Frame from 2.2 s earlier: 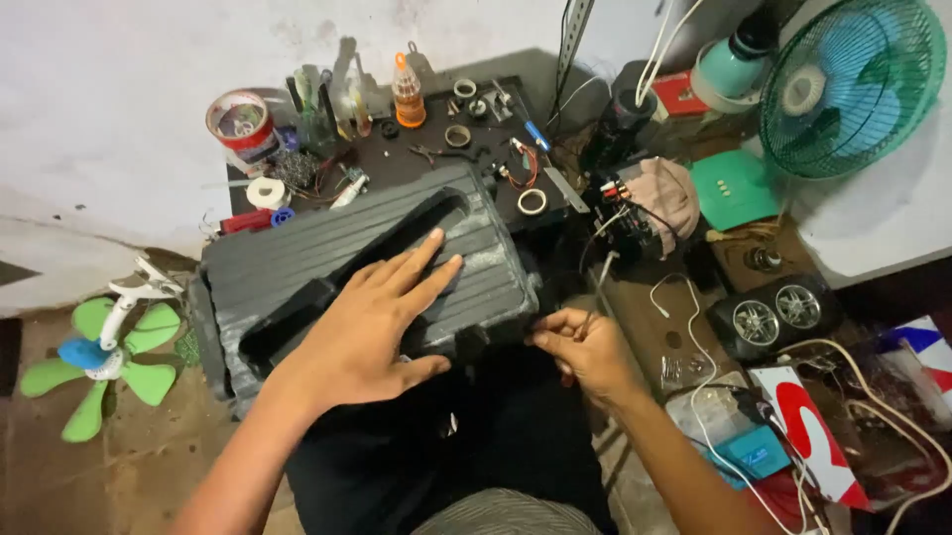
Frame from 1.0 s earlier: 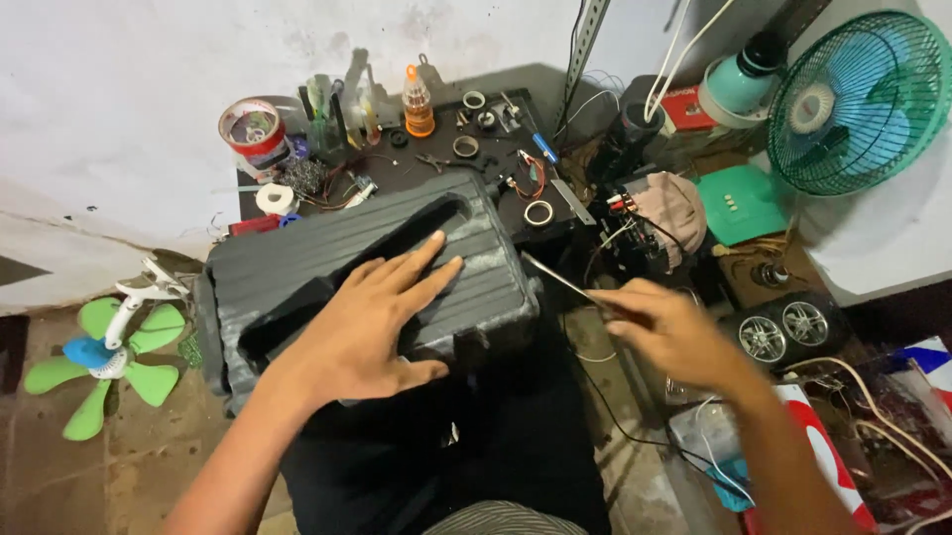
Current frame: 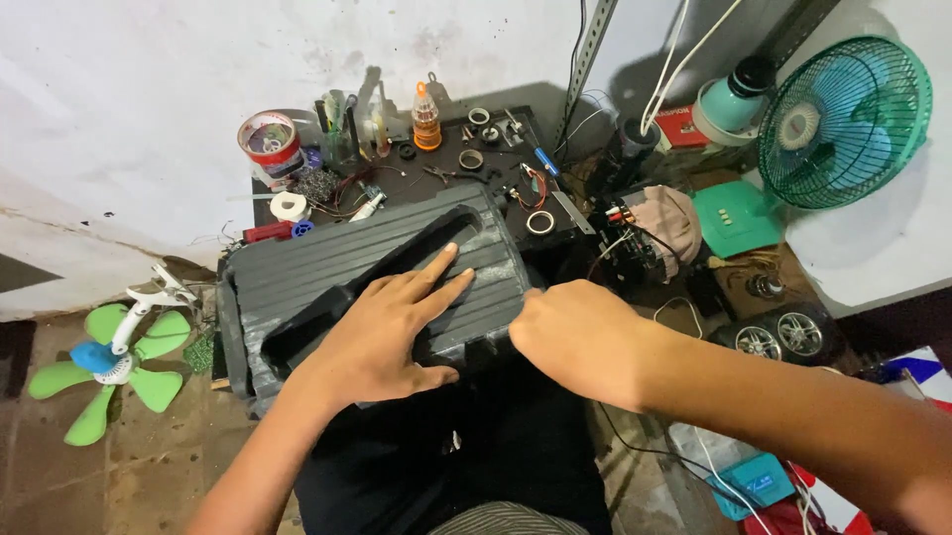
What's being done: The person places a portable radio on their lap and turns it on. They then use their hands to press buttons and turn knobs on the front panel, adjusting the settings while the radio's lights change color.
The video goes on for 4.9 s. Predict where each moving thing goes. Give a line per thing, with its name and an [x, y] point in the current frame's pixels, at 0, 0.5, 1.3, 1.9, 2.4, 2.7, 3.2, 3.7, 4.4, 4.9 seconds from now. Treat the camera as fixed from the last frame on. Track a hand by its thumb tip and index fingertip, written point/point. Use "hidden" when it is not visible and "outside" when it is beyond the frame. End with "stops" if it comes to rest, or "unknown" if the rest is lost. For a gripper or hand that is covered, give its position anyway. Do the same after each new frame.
right hand: [556, 331]/[551, 351] [567, 335]/[549, 342] [575, 324]/[560, 331] [552, 319]/[556, 342] [556, 326]/[555, 333] [546, 322]/[553, 340] [553, 322]/[555, 340] [541, 322]/[558, 350] [549, 320]/[565, 347] [561, 337]/[554, 354]

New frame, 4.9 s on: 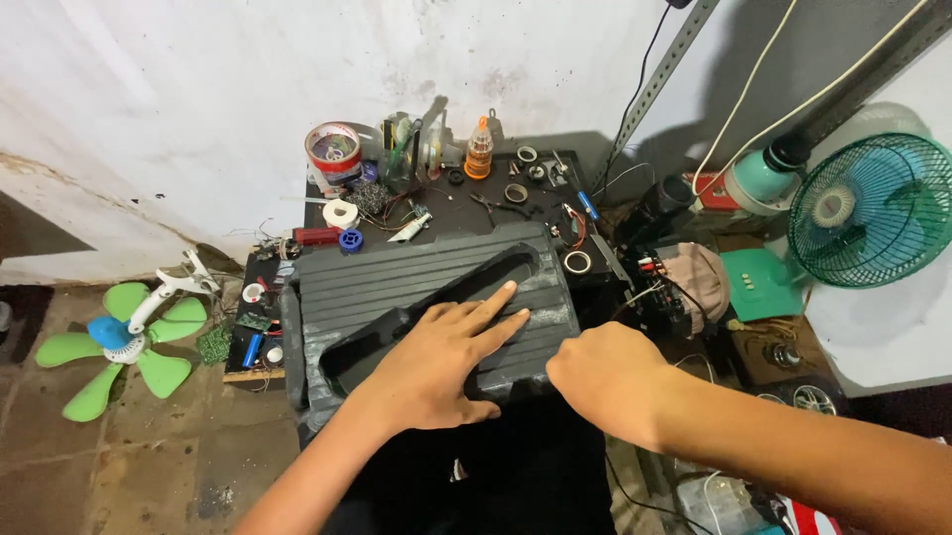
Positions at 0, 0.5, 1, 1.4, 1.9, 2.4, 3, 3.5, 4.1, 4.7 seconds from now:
right hand: [603, 378]/[593, 394] [613, 375]/[600, 392] [601, 370]/[593, 387] [582, 362]/[596, 385] [607, 384]/[582, 377] [620, 374]/[607, 381] [613, 380]/[610, 393] [621, 394]/[603, 402] [626, 384]/[620, 395] [629, 380]/[598, 377]

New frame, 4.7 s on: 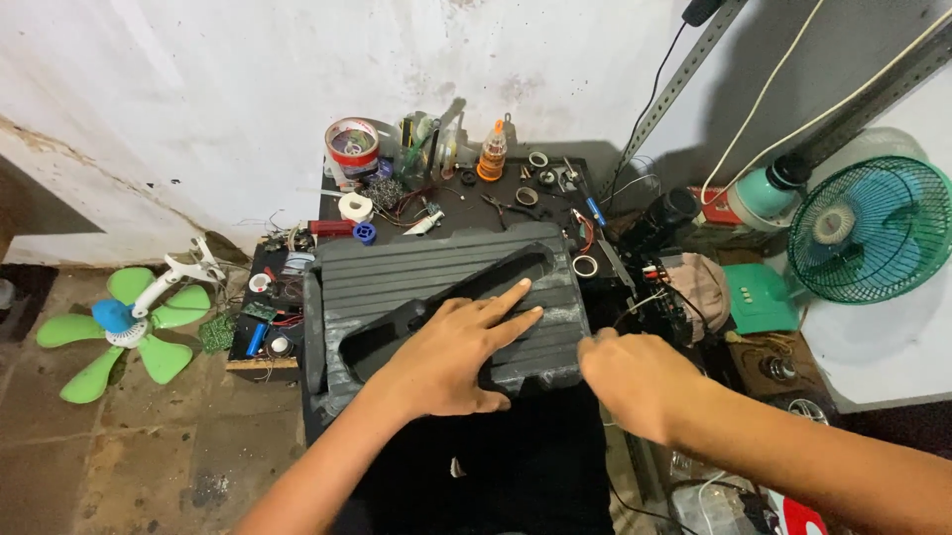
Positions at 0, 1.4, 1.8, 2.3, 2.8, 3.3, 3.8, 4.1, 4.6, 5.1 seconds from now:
right hand: [635, 379]/[604, 377] [628, 383]/[607, 382] [613, 384]/[609, 398] [605, 381]/[599, 394] [600, 376]/[604, 391] [604, 386]/[608, 395] [603, 388]/[602, 400] [605, 373]/[615, 388] [602, 380]/[614, 396] [601, 380]/[611, 397]

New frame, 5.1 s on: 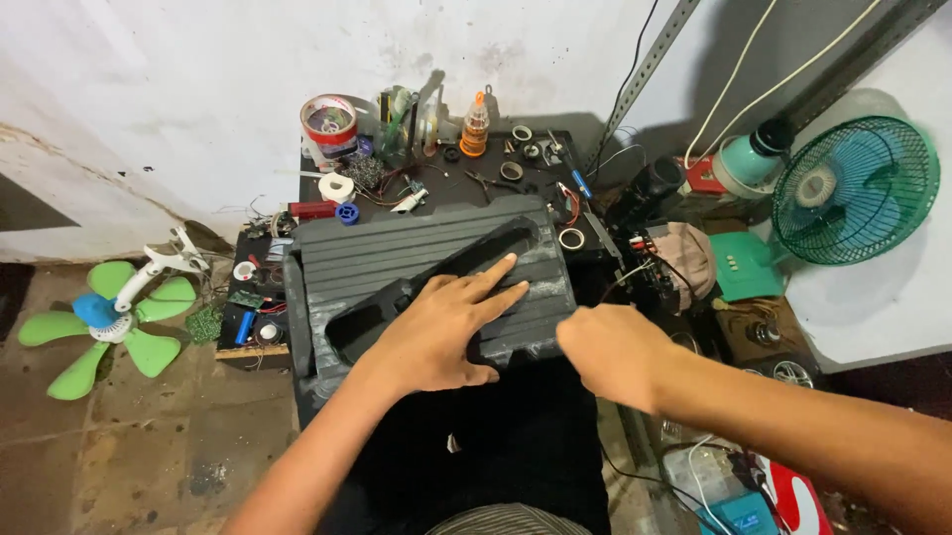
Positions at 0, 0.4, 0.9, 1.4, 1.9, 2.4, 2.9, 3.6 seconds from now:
black portable radio speaker: [431, 303] [433, 302] [434, 304] [434, 306] [434, 308] [435, 307] [436, 306] [449, 283]
left hand: [489, 379]/[523, 287] [489, 377]/[523, 284] [488, 377]/[522, 285] [488, 380]/[523, 288] [488, 380]/[523, 291] [489, 380]/[523, 288] [492, 385]/[525, 285] [525, 361]/[529, 289]
right hand: [590, 347]/[600, 363] [597, 365]/[592, 373] [591, 356]/[595, 366] [600, 350]/[603, 355] [598, 362]/[606, 371] [593, 355]/[602, 369] [632, 374]/[623, 376] [534, 236]/[531, 236]

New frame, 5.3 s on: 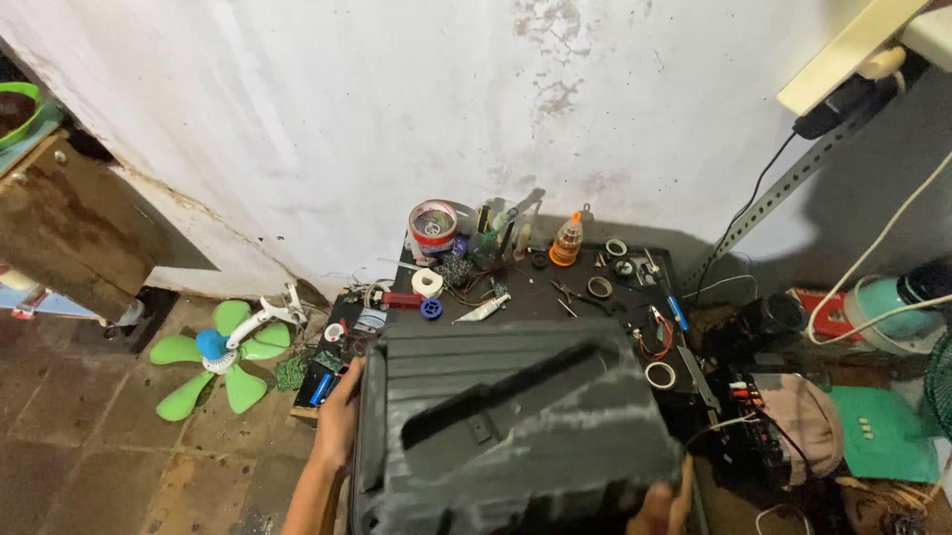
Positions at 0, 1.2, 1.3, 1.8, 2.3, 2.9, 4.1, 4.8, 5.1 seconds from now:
black portable radio speaker: [513, 431] [550, 281] [560, 287] [564, 289] [561, 290] [564, 287] [618, 262] [650, 283] [619, 268]
left hand: [361, 378]/[369, 355] [509, 255]/[458, 210] [520, 258]/[466, 214] [480, 270]/[457, 241] [479, 277]/[456, 252] [476, 339]/[458, 318] [492, 366]/[470, 268] [540, 373]/[511, 276] [524, 358]/[494, 268]
right hand: [682, 467]/[693, 451] [636, 325]/[621, 334] [639, 324]/[627, 333] [634, 300]/[655, 276] [640, 285]/[651, 275] [640, 286]/[655, 282] [663, 364]/[681, 343] [691, 332]/[696, 311] [687, 304]/[664, 286]

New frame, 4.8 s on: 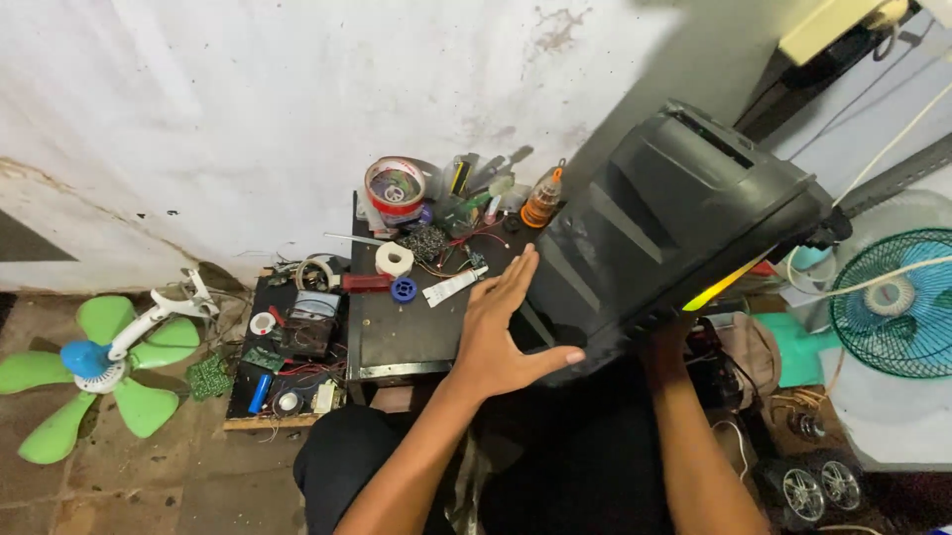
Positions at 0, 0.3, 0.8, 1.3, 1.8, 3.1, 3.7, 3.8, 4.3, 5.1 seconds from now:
black portable radio speaker: [669, 245] [643, 232] [495, 231] [476, 267] [457, 277] [576, 258] [563, 251] [567, 253] stops
left hand: [585, 361]/[533, 251] [567, 347]/[508, 241] [383, 288]/[407, 264] [368, 267]/[405, 260] [351, 266]/[394, 251] [492, 296]/[463, 236] [477, 289]/[463, 237] [479, 290]/[466, 234] [478, 304]/[461, 243] [481, 300]/[464, 237]
right hand: [693, 290]/[684, 267] [707, 266]/[663, 245] [611, 330]/[658, 274] [502, 439]/[556, 366] [470, 475]/[526, 412] [615, 312]/[610, 302] [599, 309]/[604, 281] [601, 312]/[608, 281] [602, 313]/[608, 296] [659, 263]/[720, 191]

